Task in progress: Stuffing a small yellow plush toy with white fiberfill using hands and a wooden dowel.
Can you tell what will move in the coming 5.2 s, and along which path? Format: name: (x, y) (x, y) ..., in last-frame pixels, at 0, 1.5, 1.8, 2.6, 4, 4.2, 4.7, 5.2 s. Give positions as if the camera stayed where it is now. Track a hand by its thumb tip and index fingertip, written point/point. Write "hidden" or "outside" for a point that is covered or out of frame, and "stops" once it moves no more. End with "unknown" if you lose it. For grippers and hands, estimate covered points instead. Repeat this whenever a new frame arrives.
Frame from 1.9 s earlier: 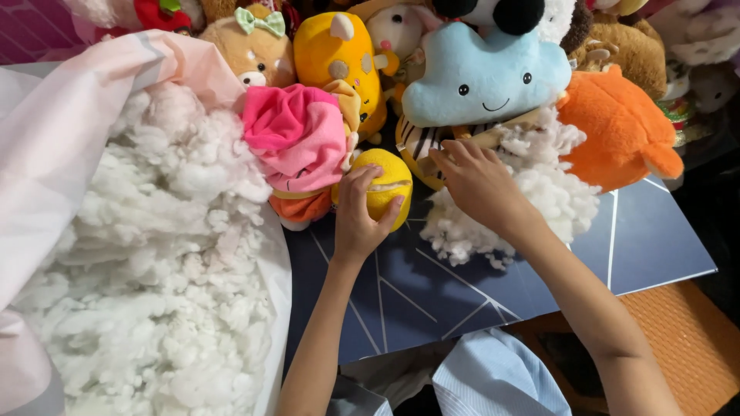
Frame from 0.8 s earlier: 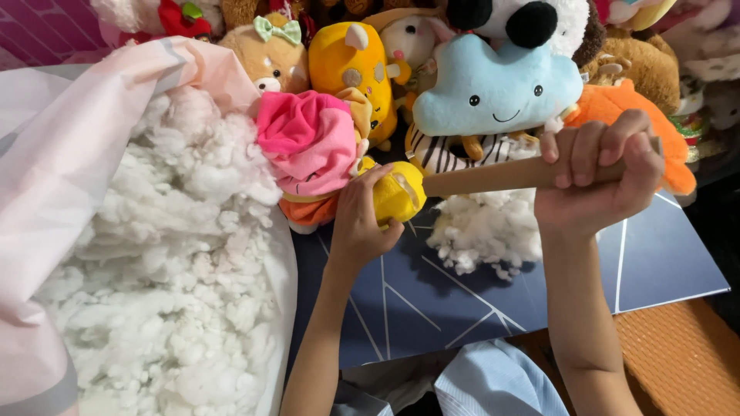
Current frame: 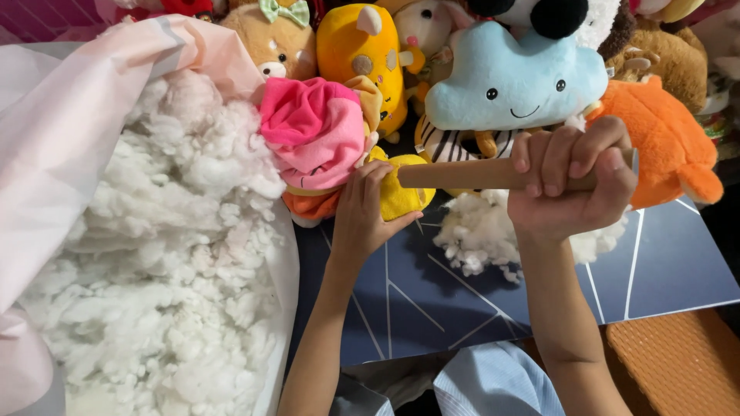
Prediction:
wooden dowel: (506, 173) (434, 152) (429, 147) (425, 136) (467, 166) (469, 172) (474, 178) (468, 179)
right hand: (611, 153)/(588, 173) (419, 134)/(427, 167) (409, 125)/(420, 164) (417, 122)/(428, 165) (485, 121)/(490, 163) (500, 130)/(498, 166) (497, 162)/(492, 192) (469, 158)/(464, 194)

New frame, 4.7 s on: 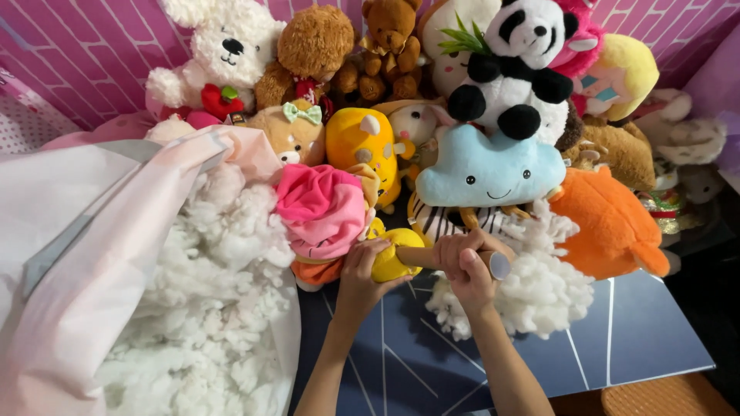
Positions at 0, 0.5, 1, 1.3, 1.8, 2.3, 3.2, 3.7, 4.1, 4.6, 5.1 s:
wooden dowel: (446, 260) (440, 261) (469, 271) (462, 255) (467, 272) (471, 241) (422, 235) (450, 241) (442, 243) (426, 242) (453, 258)
right hand: (464, 248)/(463, 270) (442, 244)/(441, 271) (504, 254)/(495, 275) (491, 225)/(487, 248) (487, 277)/(486, 290) (526, 208)/(523, 228) (429, 207)/(437, 235) (480, 213)/(481, 236) (472, 209)/(475, 229) (427, 213)/(433, 243) (489, 235)/(488, 256)

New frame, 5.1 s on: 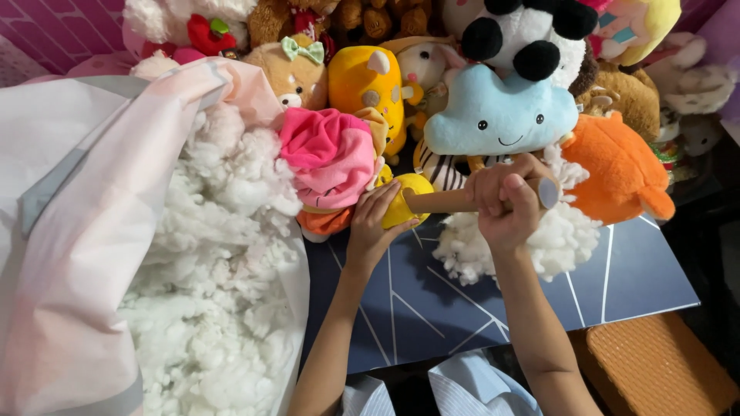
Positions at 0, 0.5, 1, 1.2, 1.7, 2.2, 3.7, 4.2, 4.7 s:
wooden dowel: (475, 200) (430, 187) (469, 200) (449, 197) (421, 185) (466, 189) (431, 181) (453, 199) (428, 190)
right hand: (516, 174)/(511, 197) (423, 155)/(426, 187) (499, 170)/(496, 200) (447, 169)/(450, 202) (397, 166)/(403, 191) (495, 164)/(494, 191) (421, 151)/(428, 186) (459, 176)/(454, 209) (422, 170)/(424, 201)

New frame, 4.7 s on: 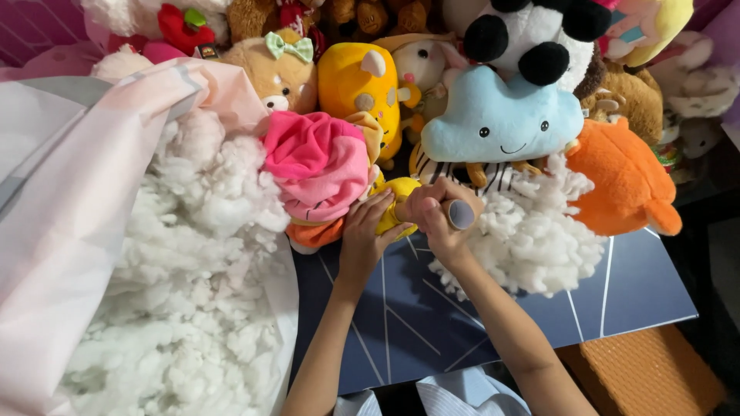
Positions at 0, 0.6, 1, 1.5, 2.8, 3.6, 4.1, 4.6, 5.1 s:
wooden dowel: (429, 213) (483, 230) (463, 224) (442, 201) (437, 187) (417, 162) (436, 205) (449, 234) (449, 234)
right hand: (423, 192)/(424, 222) (535, 223)/(525, 243) (496, 219)/(488, 239) (450, 179)/(447, 210) (449, 214)/(441, 194) (405, 191)/(413, 188) (440, 203)/(440, 190) (581, 242)/(576, 231) (556, 188)/(552, 171)

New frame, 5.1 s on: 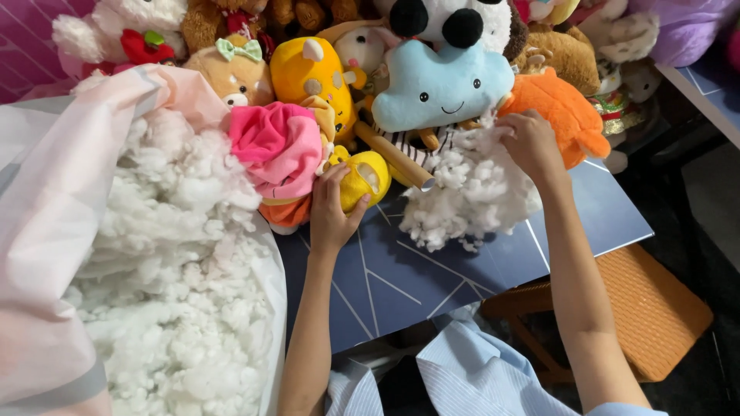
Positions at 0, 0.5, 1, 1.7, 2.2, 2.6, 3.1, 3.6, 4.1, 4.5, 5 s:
small yellow plush toy: (363, 180) (362, 181) (360, 182) (349, 192) (355, 193) (364, 200) (358, 203) (358, 206) (359, 202) (355, 204) (353, 206)
tuft of white fiberfill: (490, 131) (484, 112) (416, 141) (354, 181) (370, 178) (390, 172) (368, 191) (359, 190) (359, 182) (348, 195) (345, 190)
left hand: (368, 194)/(350, 168) (369, 194)/(349, 166) (359, 198)/(364, 182) (352, 198)/(348, 194) (348, 198)/(345, 193) (350, 189)/(354, 190) (341, 186)/(349, 182) (339, 184)/(338, 185) (342, 200)/(337, 172) (334, 192)/(338, 174) (329, 186)/(337, 180)
right hand: (501, 138)/(495, 124) (515, 109)/(514, 100) (457, 133)/(425, 120) (356, 200)/(359, 184) (384, 180)/(376, 165) (388, 176)/(373, 156) (379, 189)/(358, 184) (362, 177)/(354, 165) (368, 180)/(355, 149) (361, 193)/(357, 183) (358, 188)/(358, 177)

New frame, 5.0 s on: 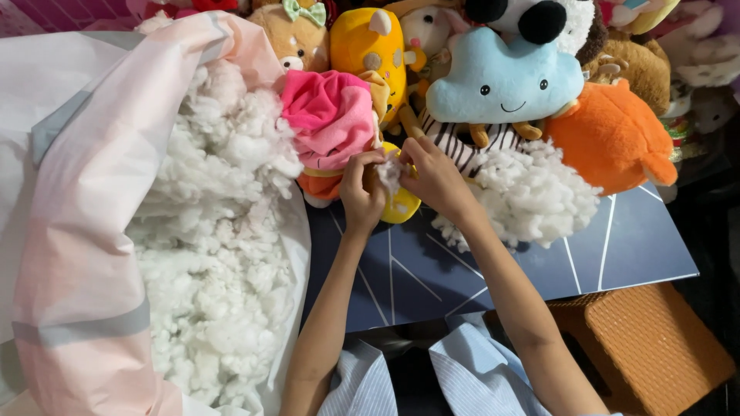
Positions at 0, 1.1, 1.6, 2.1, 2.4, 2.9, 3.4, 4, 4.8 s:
left hand: (374, 166)/(385, 161) (391, 170)/(395, 156) (375, 169)/(387, 158) (385, 169)/(382, 133) (372, 165)/(381, 138) (381, 171)/(380, 137) (380, 172)/(385, 137) (366, 179)/(380, 136) (376, 187)/(381, 144)
right hand: (402, 172)/(404, 161) (415, 176)/(413, 171) (392, 163)/(395, 144) (394, 171)/(393, 145) (384, 169)/(388, 148) (397, 166)/(396, 145) (392, 172)/(392, 149) (379, 158)/(386, 153) (392, 174)/(391, 173)

